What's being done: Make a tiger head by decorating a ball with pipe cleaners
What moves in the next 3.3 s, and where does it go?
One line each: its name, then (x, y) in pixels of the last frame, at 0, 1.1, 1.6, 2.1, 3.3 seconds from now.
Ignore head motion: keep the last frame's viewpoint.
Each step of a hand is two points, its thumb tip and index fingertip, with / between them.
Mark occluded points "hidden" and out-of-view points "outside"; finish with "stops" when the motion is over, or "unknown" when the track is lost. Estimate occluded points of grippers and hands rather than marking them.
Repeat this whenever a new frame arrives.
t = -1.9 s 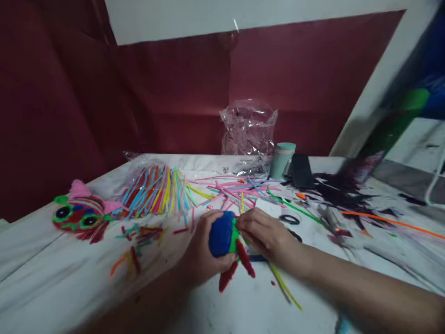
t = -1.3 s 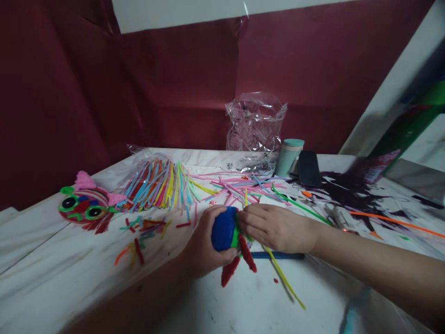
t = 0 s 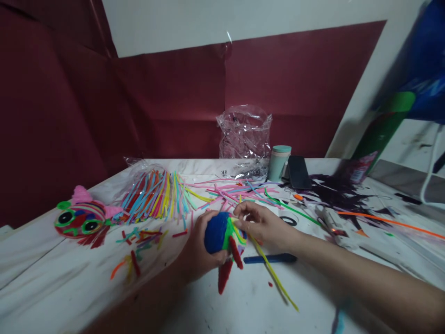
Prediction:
blue ball wrapped in pipe cleaners with red ears: (224, 237) (232, 236) (241, 241) stops
left hand: (224, 250)/(218, 213) (202, 251)/(208, 249) (259, 321)/(260, 309) (237, 288)/(239, 292) (223, 228)/(222, 222)
right hand: (234, 224)/(235, 218) (268, 220)/(273, 216) unknown

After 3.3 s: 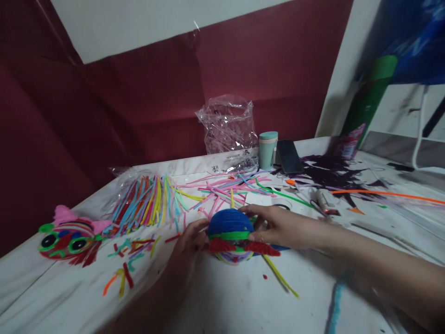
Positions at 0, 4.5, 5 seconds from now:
blue ball wrapped in pipe cleaners with red ears: (230, 236) (221, 249) (214, 241)
right hand: (249, 235)/(239, 213) (237, 236)/(241, 233) (246, 219)/(246, 217)

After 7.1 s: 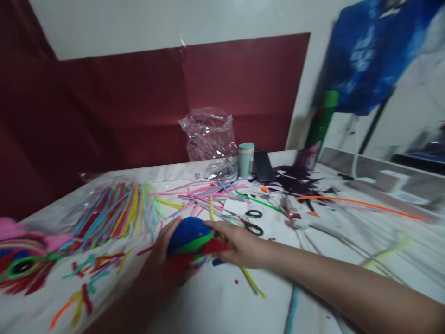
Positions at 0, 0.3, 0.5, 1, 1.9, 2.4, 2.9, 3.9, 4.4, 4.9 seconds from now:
long green pipe cleaner: (263, 203) (263, 203) (263, 203) (252, 212) hidden (196, 285) (190, 289) (221, 230) (214, 229) (205, 232)
left hand: (193, 263)/(180, 220) (193, 257)/(181, 219) (192, 259)/(184, 220) (170, 241)/(165, 212) (169, 239)/(176, 248) (173, 266)/(169, 287) unknown
right hand: (216, 259)/(202, 225) (242, 195)/(236, 194) (248, 186)/(248, 186) unknown

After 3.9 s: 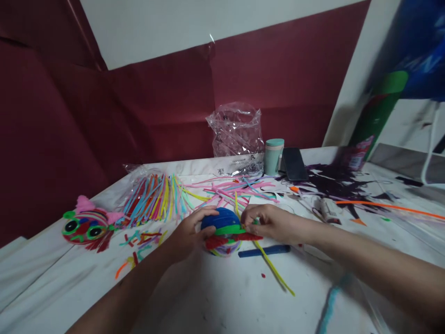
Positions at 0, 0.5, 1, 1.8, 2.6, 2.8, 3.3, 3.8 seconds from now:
blue ball wrapped in pipe cleaners with red ears: (222, 231) (219, 232) (219, 231) (217, 227) (216, 231) (217, 231) (226, 239) (228, 237)
long green pipe cleaner: (256, 221) (248, 222) (239, 223) hidden hidden hidden hidden hidden
left hand: (216, 228)/(219, 215) (219, 233)/(217, 216) (216, 234)/(213, 216) (209, 221)/(207, 209) (208, 230)/(207, 214) (209, 230)/(207, 216) (211, 231)/(218, 220) (228, 260)/(222, 225)
right hand: (249, 230)/(251, 236) (242, 231)/(241, 237) (238, 228)/(243, 230) (233, 221)/(237, 223) (231, 227)/(240, 225) (237, 225)/(245, 226) (251, 247)/(239, 217) (248, 246)/(240, 217)

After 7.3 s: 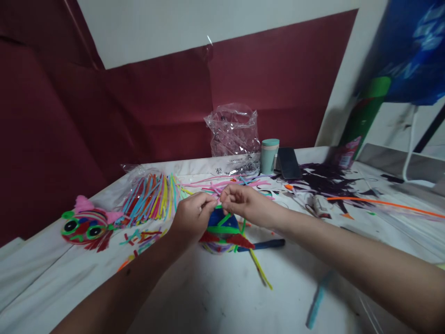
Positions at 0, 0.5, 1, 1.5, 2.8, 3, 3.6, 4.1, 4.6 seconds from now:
long green pipe cleaner: (233, 216) (240, 215) (246, 219) (248, 213) (247, 245) (246, 245) (249, 242) stops
left hand: (216, 202)/(218, 209) (227, 203)/(227, 213) (229, 202)/(229, 214) (222, 205)/(218, 217) (223, 244)/(221, 208) (211, 224)/(219, 210) (218, 227)/(215, 210) (219, 229)/(212, 211) (216, 230)/(212, 212)
right hand: (220, 207)/(223, 205) (234, 204)/(241, 213) (240, 214)/(250, 224) (245, 205)/(245, 211) (238, 227)/(244, 228) (236, 227)/(241, 229) (230, 222)/(237, 225) stops

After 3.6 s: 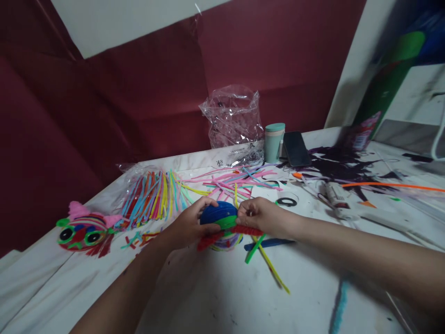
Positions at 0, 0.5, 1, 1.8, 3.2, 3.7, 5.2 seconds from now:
long green pipe cleaner: (259, 242) (259, 241) (260, 240) (259, 238) (257, 238) (224, 217) (265, 199)
left hand: (222, 228)/(218, 208) (223, 229)/(215, 209) (221, 231)/(215, 211) (213, 225)/(217, 207) (215, 226)/(212, 208) (206, 212)/(210, 209) (211, 238)/(222, 206)
right hand: (235, 221)/(244, 224) (238, 219)/(241, 224) (238, 223)/(240, 222) (236, 224)/(241, 215) (232, 218)/(238, 218) (228, 213)/(233, 218) (263, 187)/(264, 193)

